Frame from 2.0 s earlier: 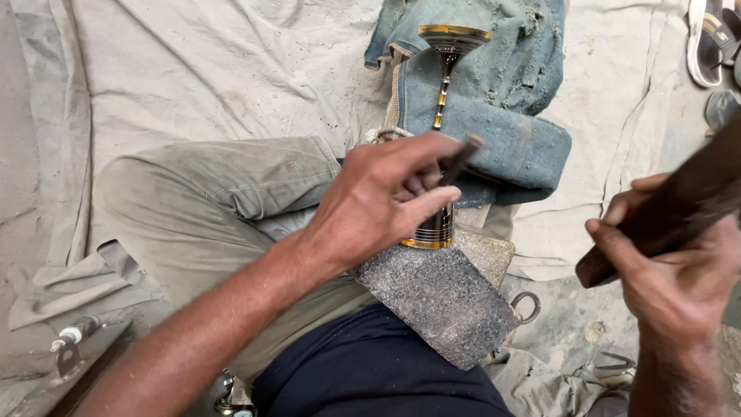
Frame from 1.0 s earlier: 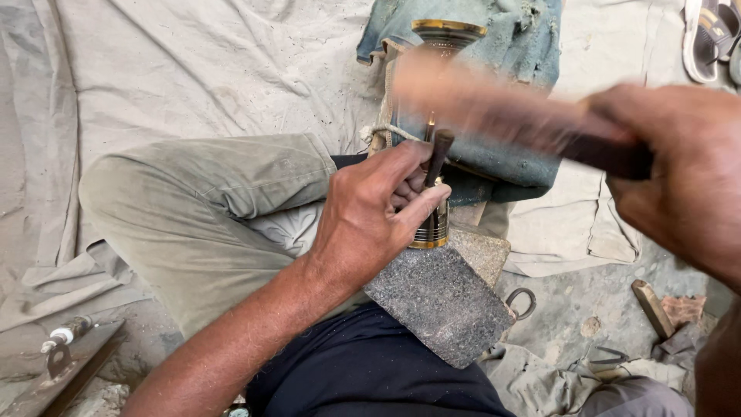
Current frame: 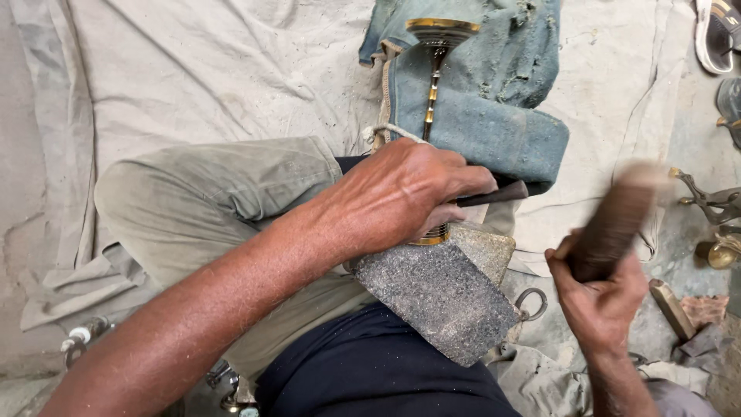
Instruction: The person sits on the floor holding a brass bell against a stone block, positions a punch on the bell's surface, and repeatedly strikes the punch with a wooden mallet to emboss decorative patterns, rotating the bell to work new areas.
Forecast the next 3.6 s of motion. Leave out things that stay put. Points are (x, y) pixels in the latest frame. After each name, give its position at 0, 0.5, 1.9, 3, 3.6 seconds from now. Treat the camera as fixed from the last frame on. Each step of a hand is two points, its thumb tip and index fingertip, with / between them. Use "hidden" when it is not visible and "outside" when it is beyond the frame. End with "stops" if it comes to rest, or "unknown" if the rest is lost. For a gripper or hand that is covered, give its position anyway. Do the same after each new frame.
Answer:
wooden mallet stick: (614, 226) (643, 284) (665, 88) (497, 71) (661, 107)
dark metal punch: (492, 196) (496, 191) (444, 144) (416, 140) (461, 149)
bell-shaped brass goblet: (430, 229) (418, 224) (421, 214) (423, 212) (426, 219)
left hand: (462, 225)/(488, 187) (468, 216)/(498, 188) (437, 183)/(441, 140) (432, 177)/(414, 147) (450, 190)/(452, 149)
right hand: (558, 256)/(576, 246) (547, 260)/(572, 255) (584, 182)/(599, 148) (594, 113)/(580, 63) (608, 182)/(630, 147)

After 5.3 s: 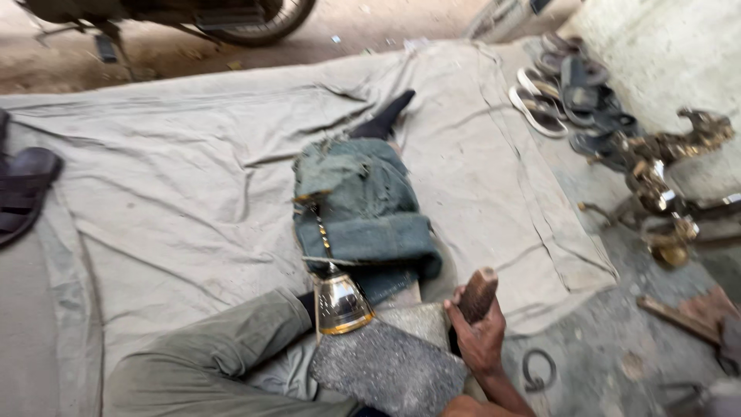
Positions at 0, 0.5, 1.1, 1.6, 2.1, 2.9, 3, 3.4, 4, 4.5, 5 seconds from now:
wooden mallet stick: (477, 298) (516, 331) (489, 311) (491, 317) (497, 277) (438, 198) (420, 215) (358, 183) (363, 192) (427, 249) (443, 234)
dark metal punch: hidden (260, 396) (242, 325) (278, 294) (320, 266) (329, 250) (328, 253) (296, 256) (317, 250) (340, 258) (297, 262)
right hand: (448, 304)/(461, 295) (480, 325)/(502, 314) (456, 318)/(470, 307) (462, 322)/(476, 308) (460, 312)/(470, 301) (429, 257)/(431, 234) (432, 253)/(426, 227) (384, 222)/(367, 191) (395, 214)/(376, 189) (449, 276)/(449, 246) (426, 253)/(431, 217)

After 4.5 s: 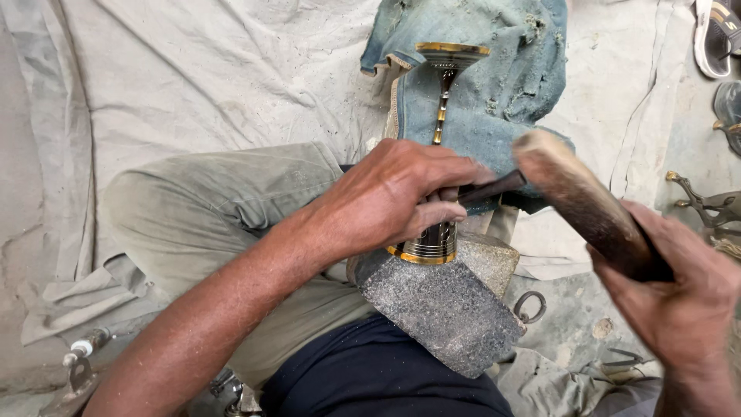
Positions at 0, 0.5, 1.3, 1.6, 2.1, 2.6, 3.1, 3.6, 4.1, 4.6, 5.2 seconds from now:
wooden mallet stick: (588, 208) (667, 217) (571, 137) (590, 138) (677, 137) (636, 209) (589, 253) (577, 249) (644, 320) (643, 298) (633, 256)
dark metal punch: (491, 189) (412, 164) (432, 166) (432, 174) (441, 194) (451, 204) (433, 233) (412, 235) (383, 196) (392, 200) (393, 195)
bell-shaped brass goblet: (427, 236) (425, 225) (427, 231) (425, 235) (425, 240) (426, 243) (416, 246) (412, 244) (421, 226) (429, 222) (430, 222)
left hand: (467, 219)/(490, 174) (423, 203)/(413, 163) (429, 209)/(425, 156) (431, 215)/(429, 161) (431, 231)/(435, 183) (431, 238)/(443, 192) (411, 255)/(433, 220) (398, 250)/(416, 225) (392, 234)/(388, 195) (414, 228)/(399, 205) (416, 226)/(403, 192)
right hand: (603, 259)/(634, 224) (612, 228)/(655, 179) (606, 178)/(613, 116) (609, 207)/(621, 163) (600, 234)/(626, 199) (599, 260)/(619, 238) (594, 285)/(615, 265) (585, 298)/(616, 269) (558, 291)/(598, 297) (551, 280)/(577, 286) (556, 269)/(576, 252)

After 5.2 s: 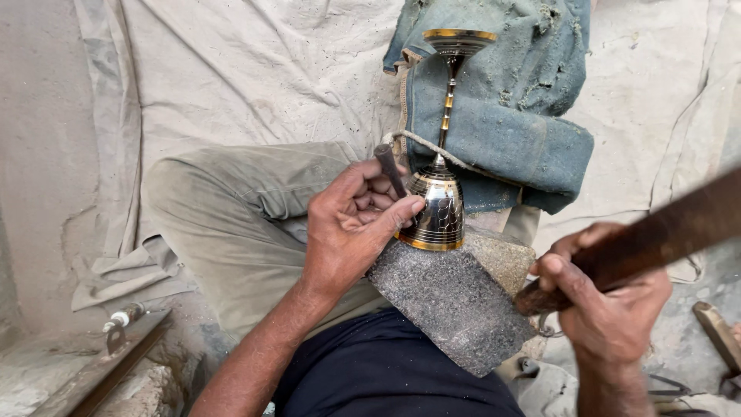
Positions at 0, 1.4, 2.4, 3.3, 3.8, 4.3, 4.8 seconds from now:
wooden mallet stick: (643, 243) (532, 60) (510, 72) (698, 242) (672, 297) (630, 236) (603, 251)
dark metal punch: (394, 175) (362, 190) (400, 174) (484, 208) (477, 185) (488, 186) (485, 210)
bell-shaped brass goblet: (435, 208) (413, 209) (417, 215) (426, 236) (415, 227) stops
left hand: (415, 205)/(404, 173) (398, 199)/(374, 194) (422, 203)/(404, 178) (459, 234)/(474, 201) (459, 221)/(478, 190) (460, 219)/(495, 172) (457, 229)/(499, 194)
right hand: (560, 257)/(582, 239) (512, 114)/(508, 75) (591, 138)/(568, 93) (610, 271)/(639, 256) (584, 275)/(614, 274) (561, 279)/(576, 266) (596, 260)/(617, 247)

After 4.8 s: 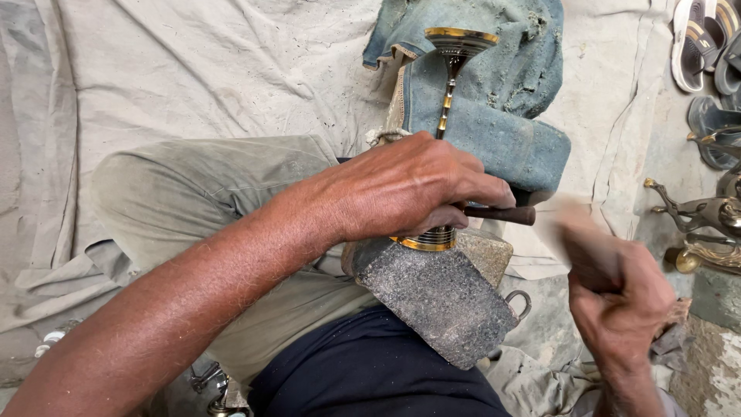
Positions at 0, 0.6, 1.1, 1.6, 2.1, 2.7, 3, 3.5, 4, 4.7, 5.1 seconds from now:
wooden mallet stick: (585, 247) (644, 135) (525, 96) (448, 123) (543, 108) (602, 220) (604, 249) (668, 283) (587, 246) (624, 264) (659, 243)
dark metal punch: (499, 213) (465, 176) (380, 170) (396, 177) (443, 164) (495, 202) (493, 218) (501, 211) (510, 204) (508, 225) (496, 205)
bell-shaped brass goblet: (427, 232) (426, 225) (426, 209) (428, 210) (428, 220) (431, 236) (424, 237) (416, 237) (425, 233) (436, 238) (431, 235)
left hand: (469, 231)/(514, 197) (448, 209)/(461, 162) (414, 188)/(391, 180) (421, 190)/(399, 184) (446, 200)/(441, 155) (464, 231)/(481, 195) (465, 240)/(504, 207) (472, 236)/(499, 212) (475, 238)/(502, 199) (474, 230)/(508, 216) (468, 231)/(493, 195)
right hand: (577, 255)/(598, 243) (601, 219)/(614, 199) (615, 141)/(614, 94) (567, 104)/(515, 69) (625, 145)/(617, 113) (586, 248)/(600, 239) (572, 258)/(588, 253) (559, 263)/(581, 265) (528, 278)/(541, 274) (543, 278)/(561, 275) (562, 266)/(574, 261)

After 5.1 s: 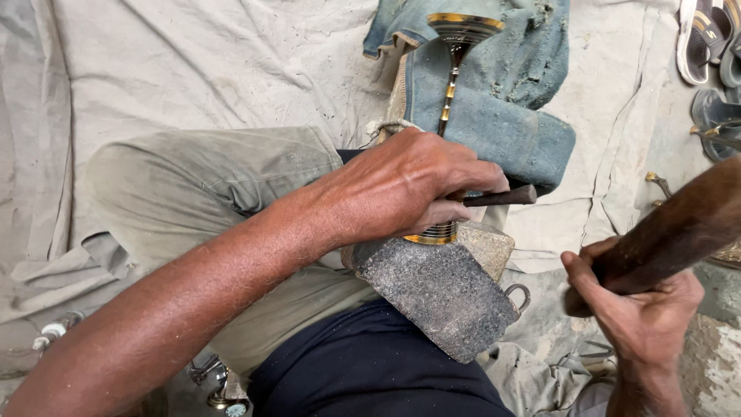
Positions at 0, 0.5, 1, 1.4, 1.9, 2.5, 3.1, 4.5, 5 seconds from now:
wooden mallet stick: (666, 237) (692, 223) (518, 128) (594, 130) (594, 213) (669, 261) (455, 64) (450, 92) (734, 222)
dark metal punch: (500, 198) (400, 170) (421, 173) (466, 166) (505, 197) (483, 193) (372, 176) (394, 193) (413, 183)
bell-shaped brass goblet: (433, 228) (433, 205) (438, 207) (440, 220) (442, 233) (435, 228) (425, 209) (428, 212) (430, 219)
left hand: (471, 225)/(497, 188) (429, 193)/(409, 180) (443, 195)/(419, 175) (462, 203)/(457, 159) (477, 226)/(494, 190) (475, 221)/(493, 189) (406, 197)/(392, 191) (423, 204)/(398, 212) (433, 215)/(415, 170)
right hand: (566, 261)/(578, 255) (621, 215)/(668, 176) (592, 126)/(562, 91) (615, 187)/(611, 127) (599, 248)/(609, 241) (581, 241)/(604, 243) (558, 92)/(550, 24) (585, 146)/(565, 81) (727, 124)/(730, 132)

